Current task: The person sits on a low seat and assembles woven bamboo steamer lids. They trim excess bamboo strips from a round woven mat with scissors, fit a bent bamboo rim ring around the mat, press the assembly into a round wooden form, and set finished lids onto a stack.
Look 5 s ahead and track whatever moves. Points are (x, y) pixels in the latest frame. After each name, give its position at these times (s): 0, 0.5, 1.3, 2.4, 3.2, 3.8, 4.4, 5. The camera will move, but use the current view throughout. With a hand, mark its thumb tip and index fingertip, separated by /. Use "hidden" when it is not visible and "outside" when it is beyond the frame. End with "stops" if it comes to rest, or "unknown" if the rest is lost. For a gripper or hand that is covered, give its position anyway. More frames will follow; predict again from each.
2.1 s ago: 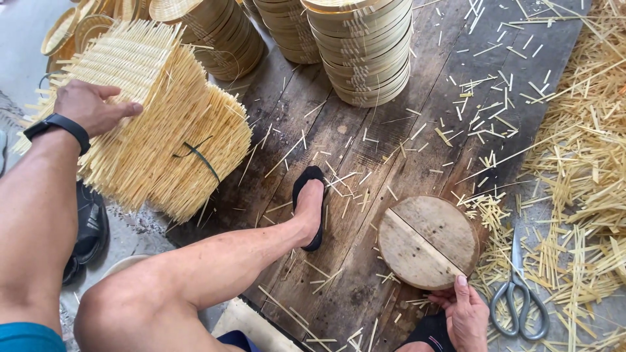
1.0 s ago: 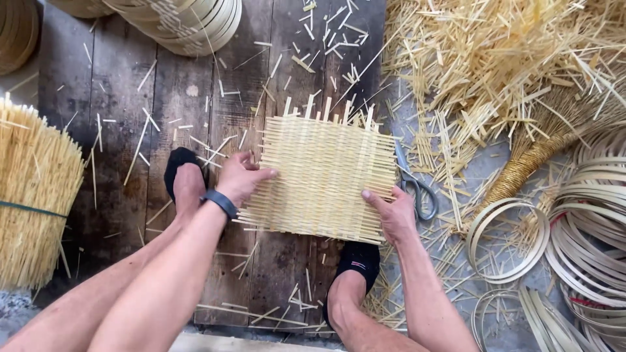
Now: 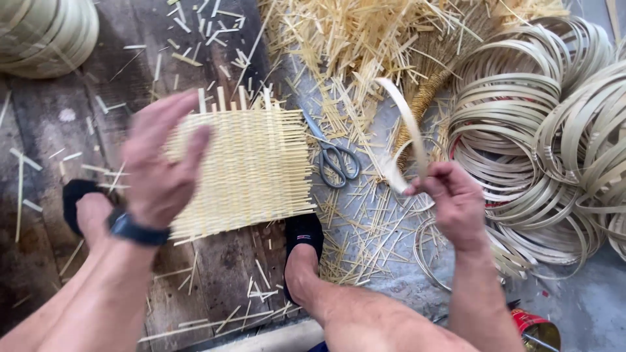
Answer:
woven bamboo mat: (245, 168) (245, 168) (245, 168) (245, 168) (245, 168) (220, 169) (228, 144) (232, 162)
bamboo rim ring: (403, 137) (168, 346) (141, 193) (226, 171) (225, 170) (216, 175) (221, 153) (227, 158)
left hand: (202, 128)/(195, 103) (245, 147)/(265, 169) (157, 120)/(185, 132) (203, 171)/(199, 167) (209, 172)/(204, 170) (210, 160)/(204, 151) (244, 121)/(245, 116) (247, 126)/(246, 135)
right hand: (424, 180)/(419, 178) (282, 166)/(277, 126) (363, 100)/(336, 118) (295, 155)/(297, 143) (297, 153)/(300, 145) (270, 175)/(278, 147) (233, 210)/(224, 181) (263, 130)/(268, 135)

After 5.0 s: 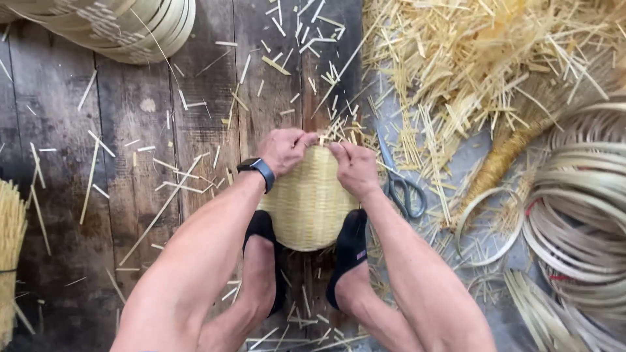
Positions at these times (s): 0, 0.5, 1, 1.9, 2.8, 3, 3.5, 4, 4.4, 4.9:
woven bamboo mat: (311, 198) (343, 253) (340, 235) (343, 212) (356, 220) (357, 219) (352, 215) (344, 219) (344, 220) (358, 226)
round wooden form: hidden hidden (300, 180) (303, 184) (314, 200) (311, 198) (312, 199) (310, 205) (298, 203) (313, 205)
bamboo rim ring: (311, 198) (319, 185) hidden hidden hidden hidden hidden hidden hidden hidden
large metal scissors: (395, 179) (395, 179) (385, 174) (378, 193) (351, 174) (366, 174) (366, 176) (357, 173) (356, 178) (348, 172)
left hand: (316, 136)/(309, 143) (339, 165)/(321, 142) (300, 231)/(293, 207) (315, 207)/(318, 164) (304, 218)/(333, 187) (320, 226)/(334, 188) (324, 233)/(331, 213) (314, 241)/(319, 228) (316, 216)/(293, 180) (309, 225)/(313, 182)
right hand: (332, 145)/(334, 149) (455, 167)/(453, 161) (403, 214)/(415, 200) (379, 214)/(401, 201) (372, 188)/(394, 182) (385, 183)/(398, 182) (385, 184)/(398, 183) (376, 181)/(394, 178) (376, 193)/(393, 184) (375, 193)/(391, 176)

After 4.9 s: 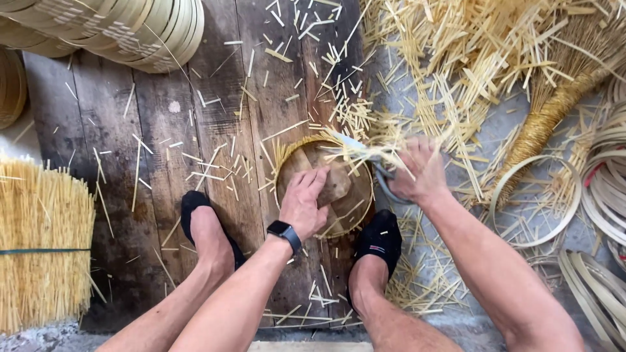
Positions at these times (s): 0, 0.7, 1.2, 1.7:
left hand: (322, 205)/(321, 162) (337, 211)/(334, 172) (342, 210)/(341, 193) (335, 211)/(342, 159)

